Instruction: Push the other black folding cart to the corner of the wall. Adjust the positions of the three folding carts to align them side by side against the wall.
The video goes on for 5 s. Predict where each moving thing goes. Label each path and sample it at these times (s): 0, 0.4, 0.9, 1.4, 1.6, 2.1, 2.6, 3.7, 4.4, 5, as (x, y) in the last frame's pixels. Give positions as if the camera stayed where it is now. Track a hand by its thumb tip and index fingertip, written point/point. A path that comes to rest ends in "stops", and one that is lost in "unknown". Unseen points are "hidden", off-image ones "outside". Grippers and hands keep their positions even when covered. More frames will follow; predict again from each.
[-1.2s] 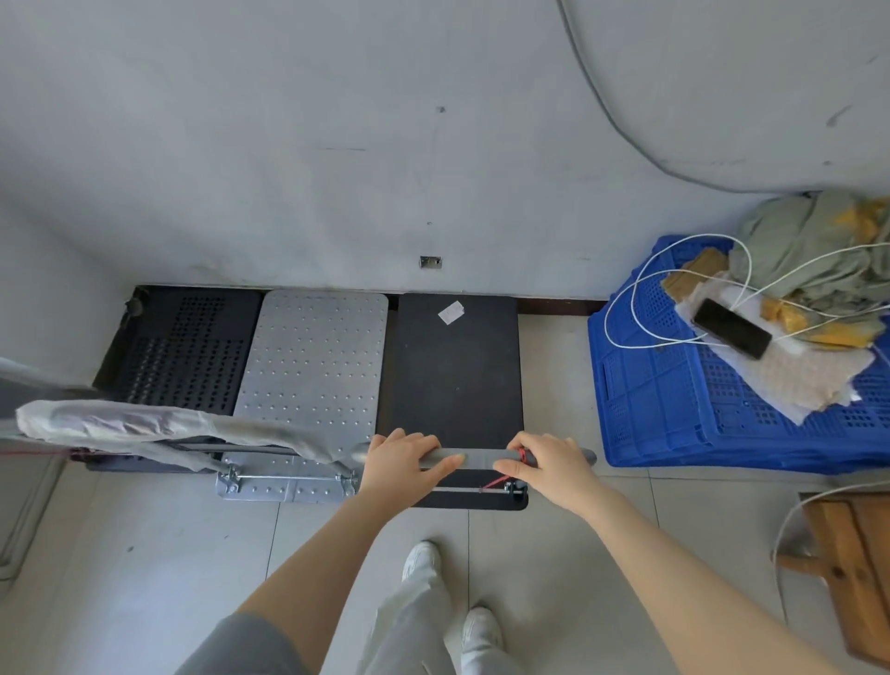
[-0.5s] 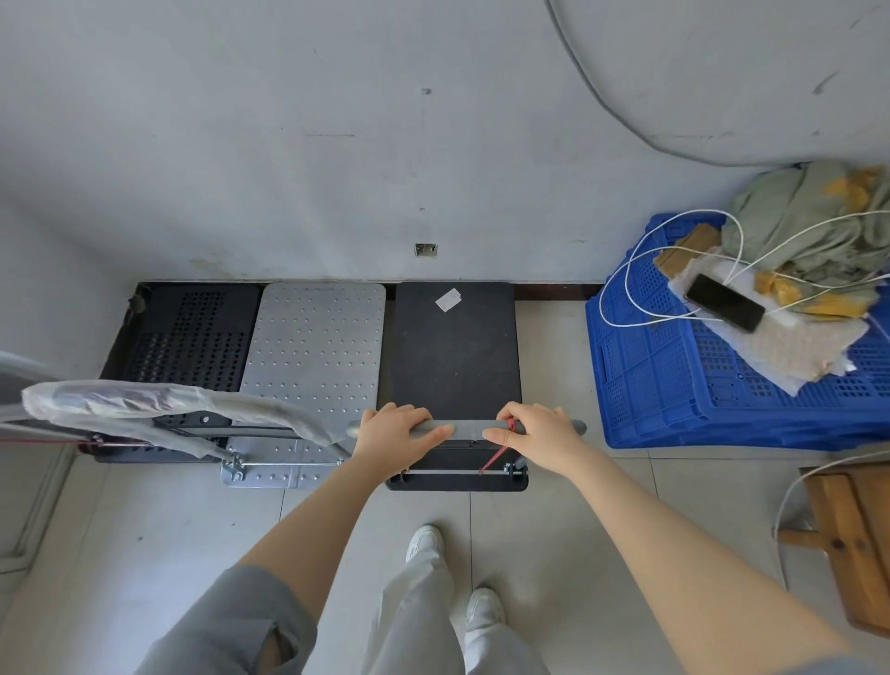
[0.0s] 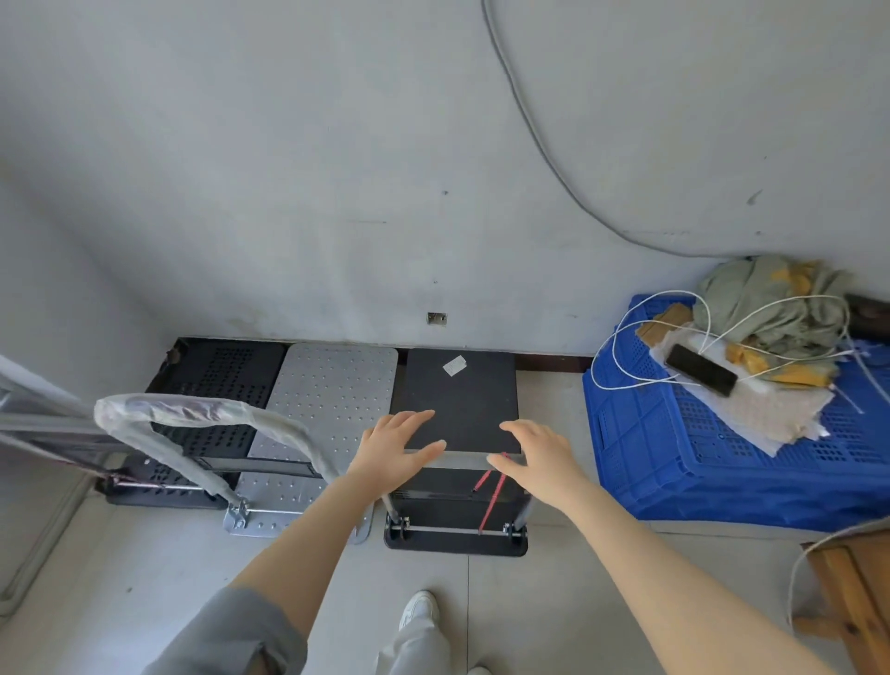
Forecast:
left hand: (442, 440)/(433, 410) (446, 451)/(432, 397) (275, 513)/(278, 453) (69, 465)/(87, 422) (63, 413)/(103, 377) (135, 402)/(140, 372) (193, 394)/(200, 391) (364, 464)/(377, 442) (195, 357)/(206, 340) outside
right hand: (489, 453)/(500, 422) (500, 446)/(508, 402) (426, 479)/(437, 432) (199, 474)/(235, 431) (188, 433)/(225, 393) (215, 415)/(240, 373) (242, 417)/(256, 409) (404, 464)/(411, 448) (274, 387)/(289, 355) (17, 400)/(56, 368)

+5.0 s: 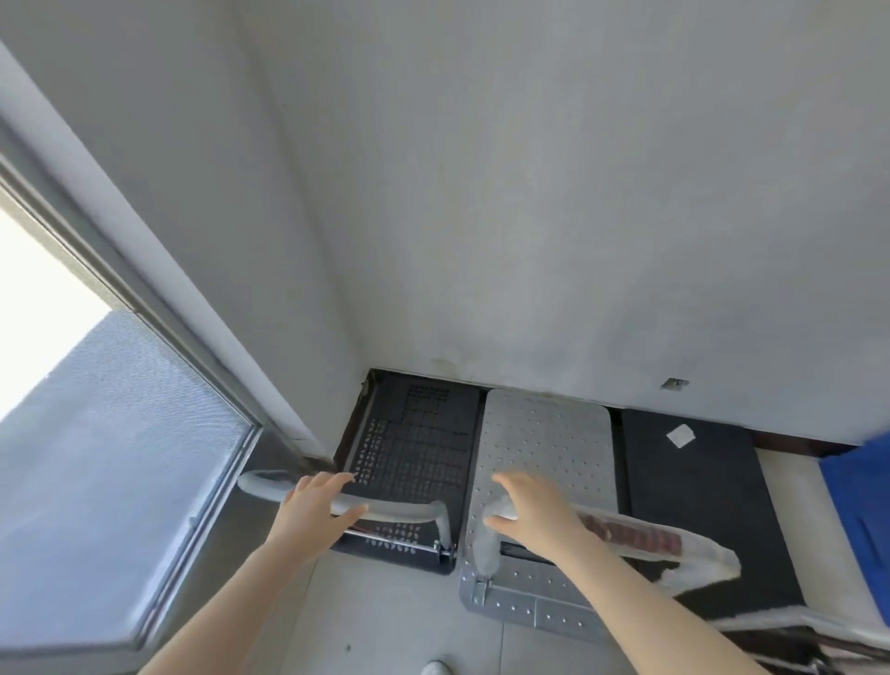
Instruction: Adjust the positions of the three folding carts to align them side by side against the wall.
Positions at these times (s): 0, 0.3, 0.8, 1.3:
left hand: (364, 503)/(354, 471) (346, 499)/(341, 484) (294, 495)/(299, 491) (265, 506)/(270, 502)
right hand: (486, 515)/(493, 469) (423, 523)/(428, 478) (348, 513)/(352, 491) (321, 522)/(323, 500)

